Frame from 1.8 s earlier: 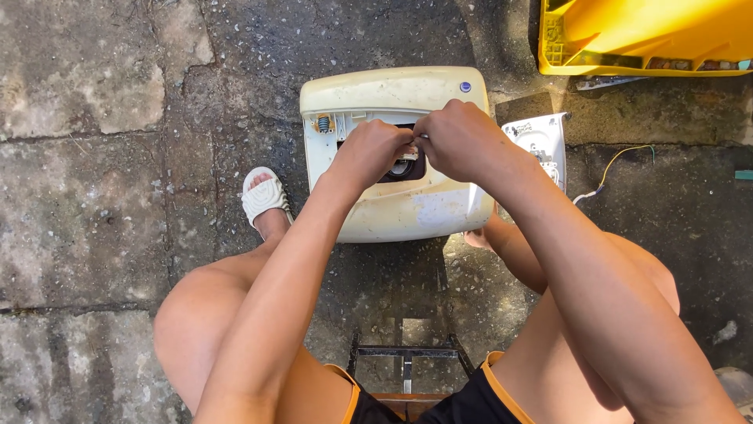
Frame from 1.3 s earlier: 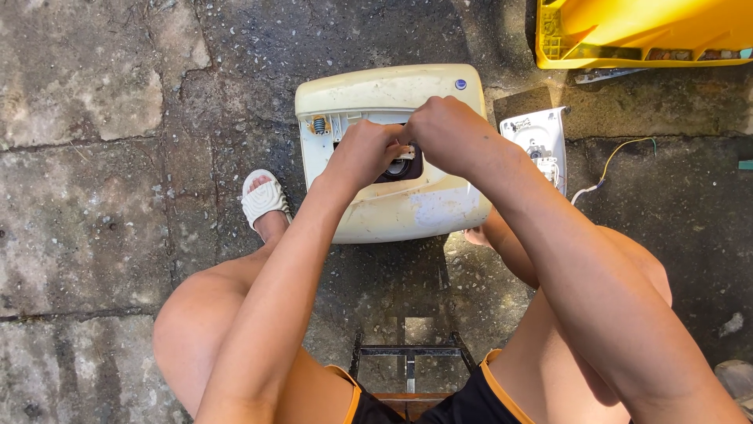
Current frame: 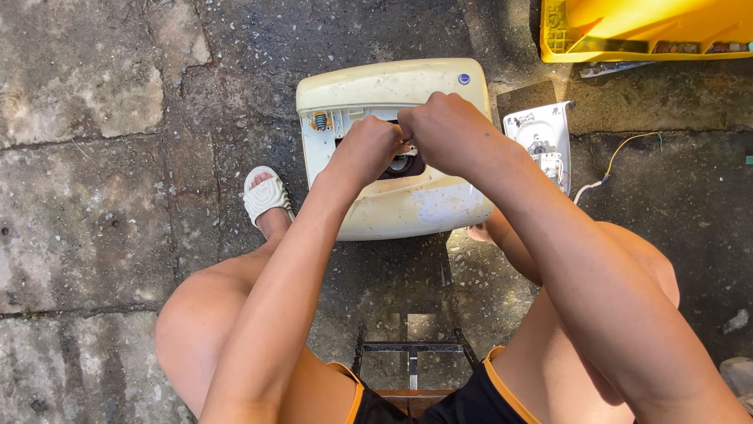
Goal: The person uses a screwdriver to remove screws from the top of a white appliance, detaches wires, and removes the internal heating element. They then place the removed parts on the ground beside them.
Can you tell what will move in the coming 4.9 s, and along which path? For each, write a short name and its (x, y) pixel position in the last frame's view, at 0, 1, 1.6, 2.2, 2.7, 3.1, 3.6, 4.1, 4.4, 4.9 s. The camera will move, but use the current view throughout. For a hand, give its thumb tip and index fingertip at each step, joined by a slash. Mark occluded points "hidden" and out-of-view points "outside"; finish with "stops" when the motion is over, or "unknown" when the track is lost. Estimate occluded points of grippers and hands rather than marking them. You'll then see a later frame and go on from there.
metal screwdriver: (406, 137) (411, 135) (411, 130) (412, 124) (412, 123) (412, 122) (411, 121) (413, 129) (408, 138) (405, 139)
right hand: (419, 139)/(418, 139) (415, 137)/(415, 137) (418, 141)/(419, 140) (418, 130)/(412, 129) (414, 140)/(417, 141) (420, 134)/(410, 141) (413, 126)/(423, 131) (414, 130)/(430, 142) (409, 122)/(432, 154) (408, 128)/(425, 136)

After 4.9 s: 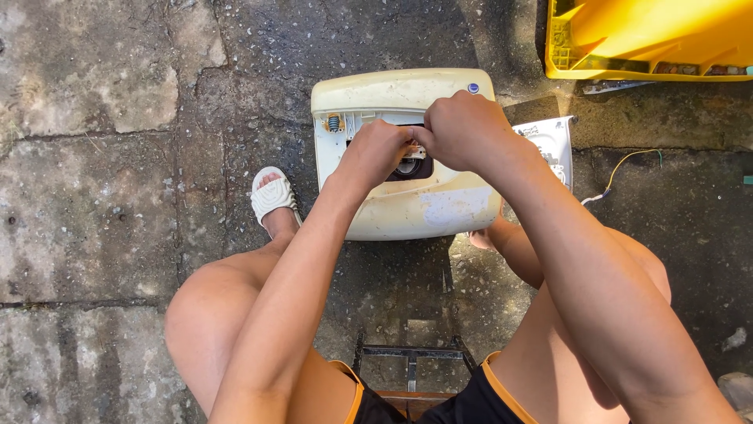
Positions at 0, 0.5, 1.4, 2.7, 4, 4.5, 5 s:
right hand: (420, 131)/(435, 140) (421, 126)/(435, 131) (420, 130)/(438, 145) (419, 129)/(434, 134) (416, 95)/(440, 112) (421, 115)/(438, 148) (432, 121)/(449, 158)

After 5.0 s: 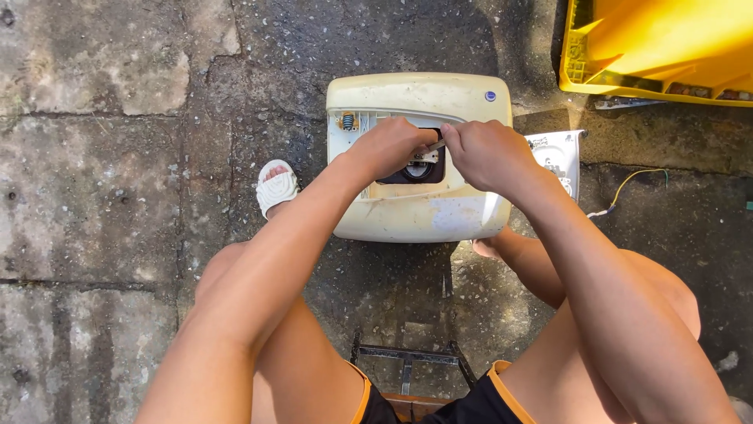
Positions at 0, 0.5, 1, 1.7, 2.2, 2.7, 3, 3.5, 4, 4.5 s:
right hand: (450, 126)/(463, 164) (444, 127)/(460, 164) (443, 139)/(461, 162) (438, 121)/(460, 134) (443, 118)/(462, 149) (448, 118)/(470, 156) (451, 120)/(474, 155) (445, 120)/(467, 155) (437, 118)/(460, 136) (439, 123)/(460, 150)

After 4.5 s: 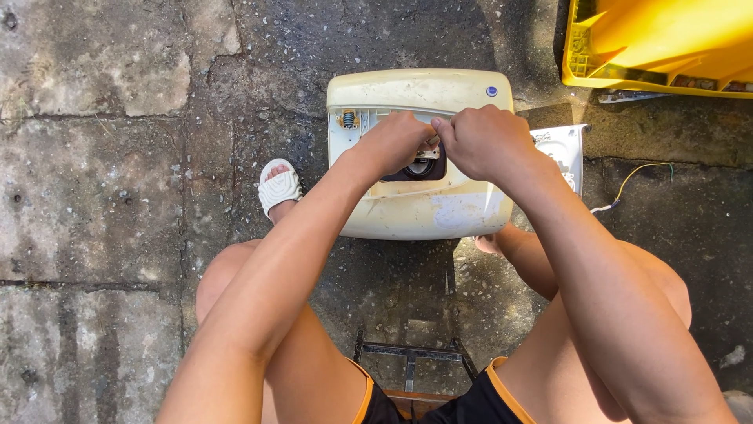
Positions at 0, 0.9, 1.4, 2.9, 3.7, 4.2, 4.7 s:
right hand: (440, 120)/(462, 147) (441, 99)/(462, 128) (443, 118)/(460, 141) (443, 125)/(460, 145) (444, 118)/(460, 140) (445, 124)/(460, 144) (440, 124)/(458, 139)

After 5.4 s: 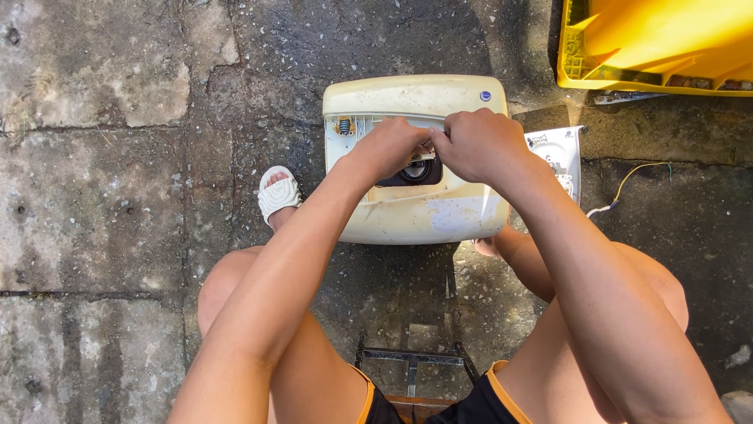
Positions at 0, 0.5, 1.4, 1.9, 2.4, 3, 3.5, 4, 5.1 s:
right hand: (436, 130)/(454, 148) (436, 129)/(452, 144) (442, 120)/(458, 144) (432, 129)/(450, 145) (436, 121)/(456, 146) (431, 131)/(452, 154) (436, 113)/(454, 140) (430, 127)/(451, 147) (430, 125)/(448, 145)

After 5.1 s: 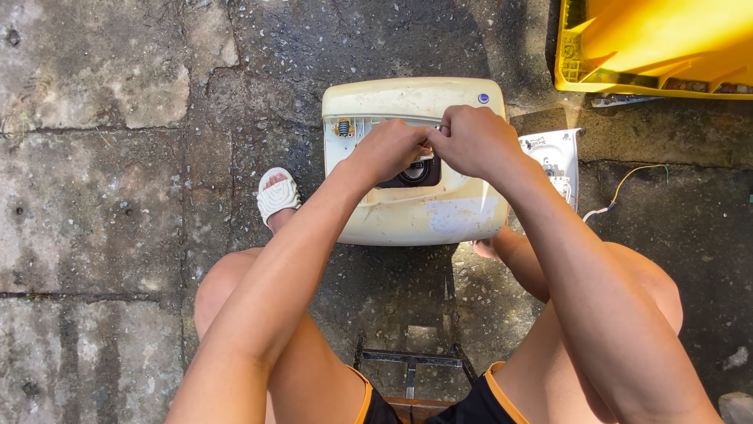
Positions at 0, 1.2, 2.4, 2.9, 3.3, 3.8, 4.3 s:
right hand: (428, 126)/(447, 147) (437, 118)/(451, 143) (435, 125)/(454, 159) (437, 130)/(450, 149) (435, 116)/(450, 139) (433, 133)/(454, 154) (432, 111)/(452, 138)

